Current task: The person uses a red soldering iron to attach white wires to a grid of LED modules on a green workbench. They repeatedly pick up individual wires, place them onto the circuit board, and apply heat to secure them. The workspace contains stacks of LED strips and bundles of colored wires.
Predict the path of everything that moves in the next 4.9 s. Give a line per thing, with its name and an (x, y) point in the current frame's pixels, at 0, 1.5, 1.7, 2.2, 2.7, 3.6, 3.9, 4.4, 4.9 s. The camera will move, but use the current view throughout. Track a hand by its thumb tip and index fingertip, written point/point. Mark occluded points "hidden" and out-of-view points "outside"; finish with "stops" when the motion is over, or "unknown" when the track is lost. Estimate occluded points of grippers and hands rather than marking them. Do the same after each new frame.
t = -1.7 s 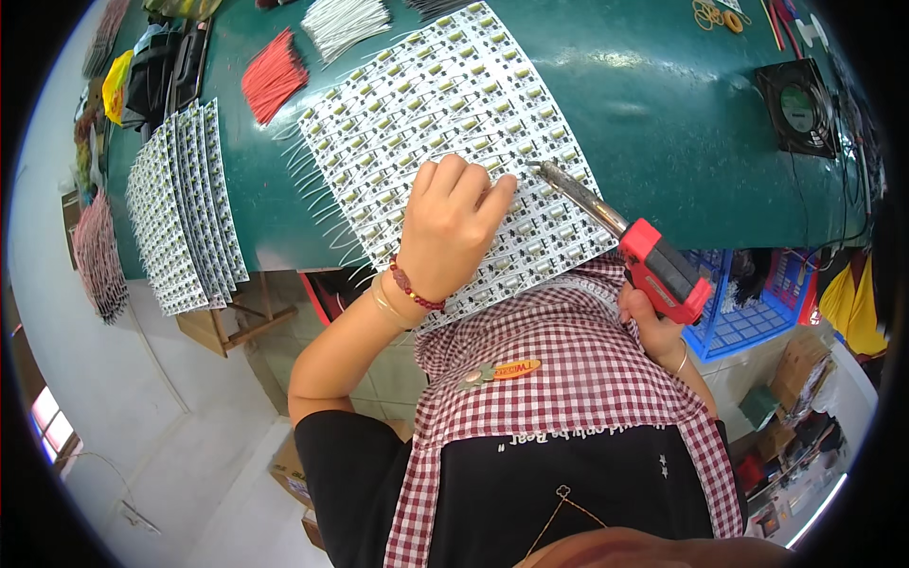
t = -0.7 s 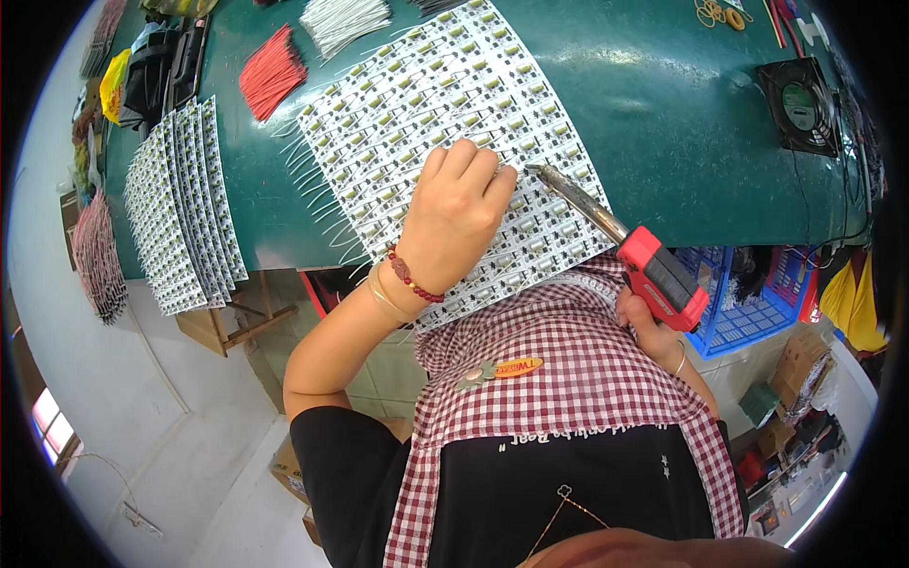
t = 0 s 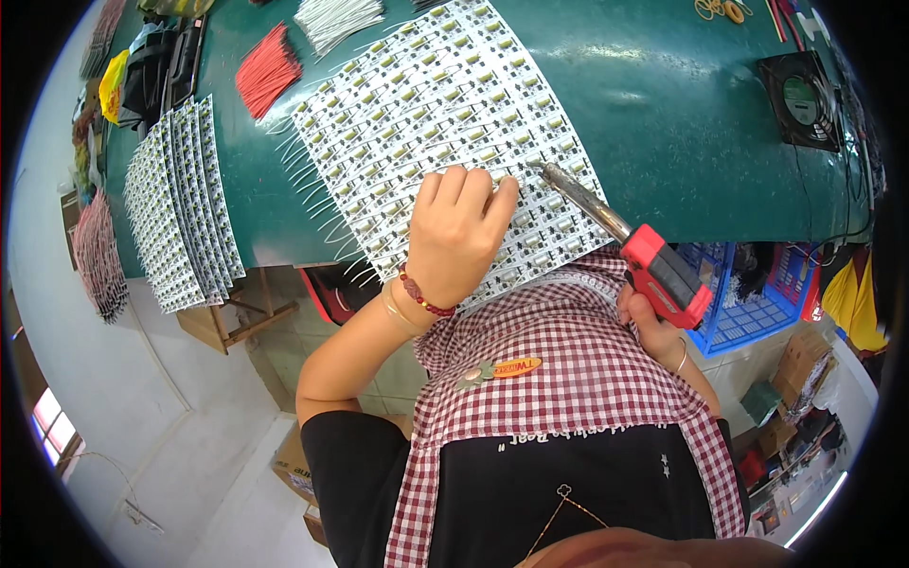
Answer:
red soldering gun: (648, 253) (653, 259) (652, 261) (650, 269) (646, 275) (654, 271) (656, 267) (655, 266) (644, 269)
left hand: (496, 200)/(510, 183) (496, 200)/(510, 185) (494, 203)/(509, 185) (492, 207)/(516, 188) (493, 204)/(517, 187) (496, 204)/(513, 185) (487, 205)/(500, 187) (499, 222)/(517, 202) (503, 224)/(514, 202)
right hand: (629, 297)/(622, 306) (621, 306)/(620, 288) (621, 307)/(619, 290) (622, 314)/(619, 299) (617, 319)/(620, 301) (624, 316)/(620, 301) (634, 309)/(626, 313) (628, 310)/(624, 312) (620, 313)/(620, 301)

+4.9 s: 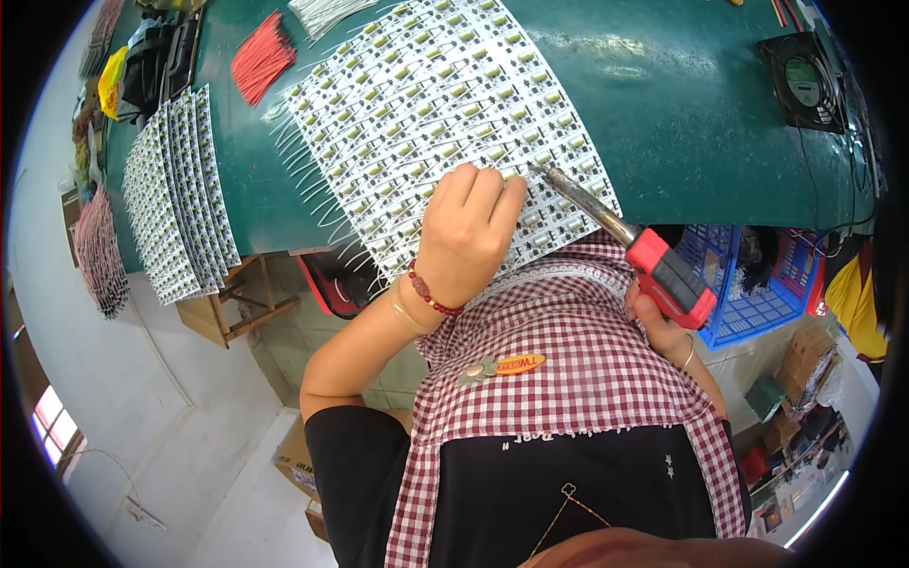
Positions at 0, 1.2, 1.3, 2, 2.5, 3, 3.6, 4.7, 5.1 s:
red soldering gun: (650, 257) (654, 267) (653, 269) (651, 272) (652, 269) (649, 267) (664, 267) (649, 275) (664, 273)
left hand: (502, 207)/(513, 184) (501, 210)/(517, 191) (502, 208)/(518, 190) (500, 199)/(521, 187) (498, 197)/(522, 186) (500, 196)/(523, 187) (491, 199)/(512, 189) (510, 211)/(529, 198) (513, 214)/(526, 196)

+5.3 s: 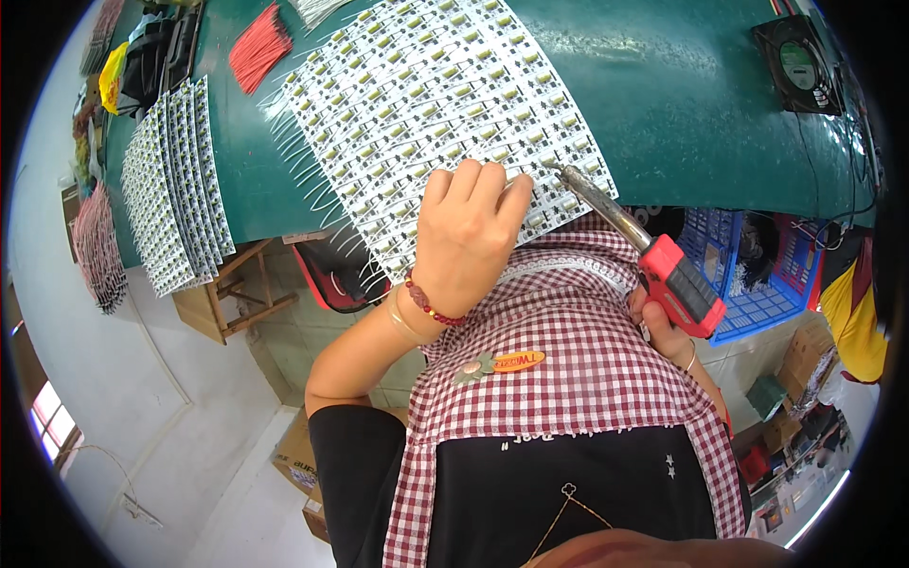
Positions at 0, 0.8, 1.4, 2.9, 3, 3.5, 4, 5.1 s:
red soldering gun: (663, 264) (654, 278) (655, 277) (659, 280) (662, 282) (661, 279) (694, 249) (734, 199)
right hand: (633, 308)/(631, 294) (630, 319)/(633, 307) (630, 318)/(633, 305) (630, 319)/(633, 305) (631, 320)/(634, 306) (633, 319)/(634, 304) (678, 292)/(661, 258) (721, 241)/(695, 207)

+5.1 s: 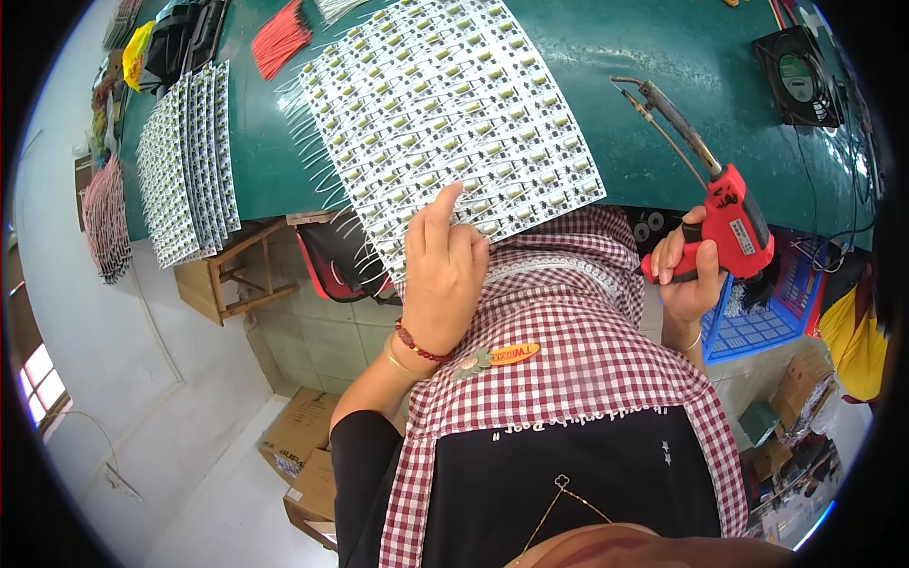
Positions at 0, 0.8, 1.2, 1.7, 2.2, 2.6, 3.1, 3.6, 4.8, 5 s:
red soldering gun: (727, 203) (757, 220) (765, 222) (759, 216) (768, 219) (718, 165) (651, 185) (641, 190) (662, 285) (654, 287)
small bunch of short white wires: hidden hidden outside outside outside (598, 187) (587, 241) (583, 240) (516, 221) (516, 222)
left hand: (475, 239)/(471, 239) outside outside outside outside (576, 182)/(590, 181) (583, 244)/(580, 238) (566, 246)/(565, 242) (504, 247)/(519, 222) (504, 248)/(518, 223)
right hand: (714, 244)/(689, 211) (741, 256)/(721, 216) (749, 254)/(729, 218) (741, 249)/(723, 214) (748, 253)/(730, 213) (676, 225)/(678, 168) (590, 251)/(610, 197) (587, 247)/(593, 236) (635, 318)/(636, 310) (628, 319)/(634, 308)

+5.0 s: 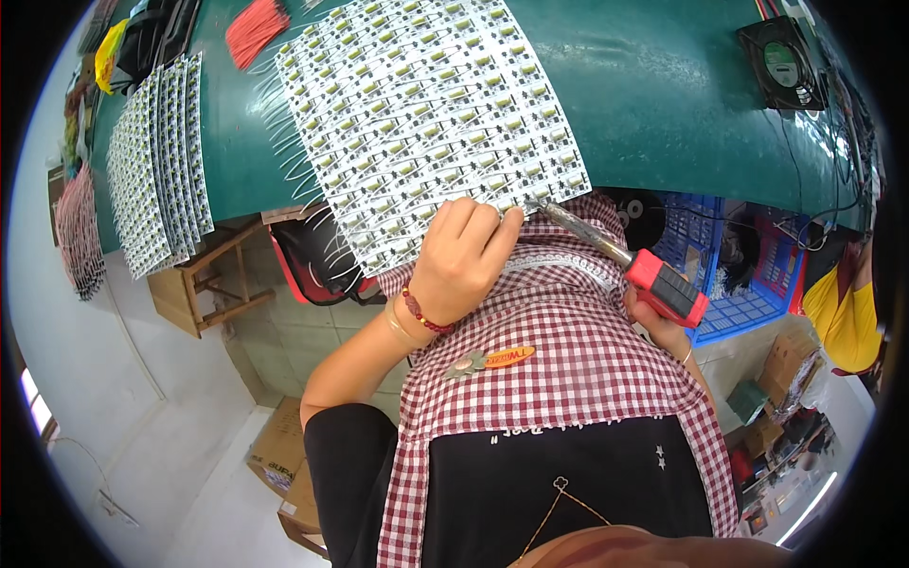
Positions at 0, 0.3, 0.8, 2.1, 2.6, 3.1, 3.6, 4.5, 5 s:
red soldering gun: (648, 274) (660, 278) (659, 270) (675, 272) (673, 269) (664, 282) (655, 280) (678, 275) (672, 276)
small bunch of short white wires: (510, 212) (508, 212) (501, 212) hidden hidden hidden hidden (534, 207) (543, 215)
left hand: (497, 239)/(512, 212) (496, 231)/(516, 212) (480, 231)/(510, 209) (479, 218)/(505, 201) (529, 217)/(551, 196) (530, 215)/(549, 196) (531, 213)/(548, 195) (516, 225)/(539, 199) (520, 223)/(531, 212)
right hand: (623, 307)/(628, 296) (626, 314)/(629, 301) (628, 307)/(631, 300) (644, 312)/(641, 282) (656, 309)/(645, 275) (628, 315)/(633, 301) (629, 311)/(632, 298) (656, 312)/(649, 272) (645, 313)/(642, 274)

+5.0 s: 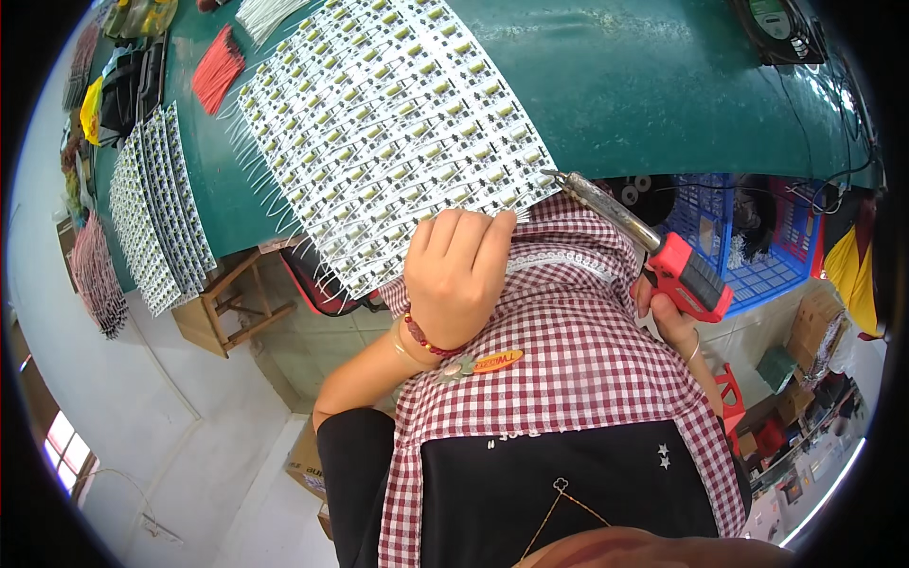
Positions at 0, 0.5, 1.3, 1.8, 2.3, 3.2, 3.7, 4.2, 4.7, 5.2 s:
red soldering gun: (673, 261) (673, 258) (663, 274) (656, 271) (675, 261) (681, 244) (614, 140) (596, 143) (625, 164) (668, 246)
small bunch of short white wires: (518, 217) (494, 204) (507, 180) (506, 179) (513, 191) (488, 214) (559, 244) (540, 243) (549, 219) (507, 189)
left hand: (497, 227)/(504, 217) (486, 207)/(494, 200) (485, 197)/(508, 185) (483, 193)/(510, 185) (481, 198)/(498, 186) (476, 210)/(474, 213) (527, 234)/(535, 235) (515, 215)/(512, 219) (519, 214)/(521, 207) (491, 211)/(516, 190)
right hand: (647, 304)/(642, 261) (647, 300)/(642, 262) (633, 309)/(636, 294) (632, 308)/(634, 291) (642, 299)/(640, 291) (653, 284)/(643, 233) (588, 230)/(578, 203) (560, 249)/(556, 214) (582, 242)/(588, 195) (640, 293)/(641, 278)

